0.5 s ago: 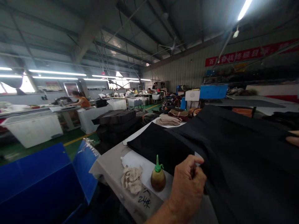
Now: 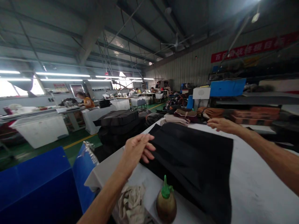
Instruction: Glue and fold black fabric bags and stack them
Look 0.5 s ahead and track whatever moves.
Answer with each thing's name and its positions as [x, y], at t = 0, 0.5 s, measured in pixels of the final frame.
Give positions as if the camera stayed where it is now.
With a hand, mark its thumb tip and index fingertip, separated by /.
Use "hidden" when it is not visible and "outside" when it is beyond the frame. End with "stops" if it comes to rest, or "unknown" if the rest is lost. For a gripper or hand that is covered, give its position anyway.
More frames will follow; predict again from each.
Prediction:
black fabric bag panel: [192, 162] [185, 163]
left hand: [151, 137]/[154, 141] [145, 143]/[143, 142]
right hand: [215, 115]/[211, 121] [231, 166]/[233, 169]

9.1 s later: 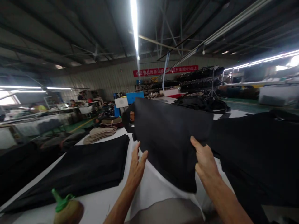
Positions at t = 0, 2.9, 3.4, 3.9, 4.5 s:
glue bottle with green nozzle: [68, 212] hidden [174, 202] [178, 199] [180, 196]
left hand: [145, 149]/[139, 142] [156, 194]/[157, 186] stops

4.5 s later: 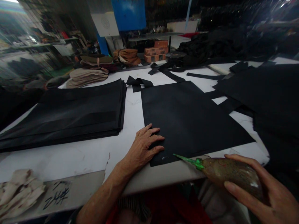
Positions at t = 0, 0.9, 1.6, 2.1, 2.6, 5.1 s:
glue bottle with green nozzle: [228, 175] hidden outside outside [298, 169] hidden
left hand: [162, 148]/[164, 139] [159, 143]/[163, 138] [224, 157]/[228, 150] [230, 157]/[228, 145] [229, 156]/[226, 144] unknown

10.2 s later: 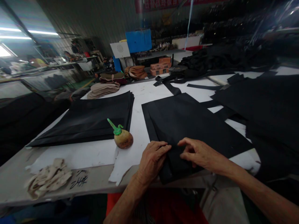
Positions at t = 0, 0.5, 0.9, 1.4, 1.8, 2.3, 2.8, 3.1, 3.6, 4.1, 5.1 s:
black fabric strip: [164, 140] [162, 140] [161, 136] [158, 137] [159, 136] [160, 135] stops
left hand: [166, 151]/[172, 147] [165, 152]/[170, 147] [175, 161]/[172, 144] [177, 164]/[172, 142] [176, 164]/[171, 141] [175, 163]/[171, 142] [175, 163]/[170, 142] [167, 159]/[170, 150] [174, 184]/[176, 175] [172, 175]/[175, 172] unknown
right hand: [180, 155]/[177, 149] [180, 159]/[177, 151] [181, 159]/[177, 150] [181, 159]/[177, 151] [181, 160]/[177, 152] [182, 161]/[177, 151] [190, 167]/[179, 170] [188, 168]/[178, 170] [187, 170]/[177, 172] [204, 148]/[191, 146] [181, 91]/[182, 91]

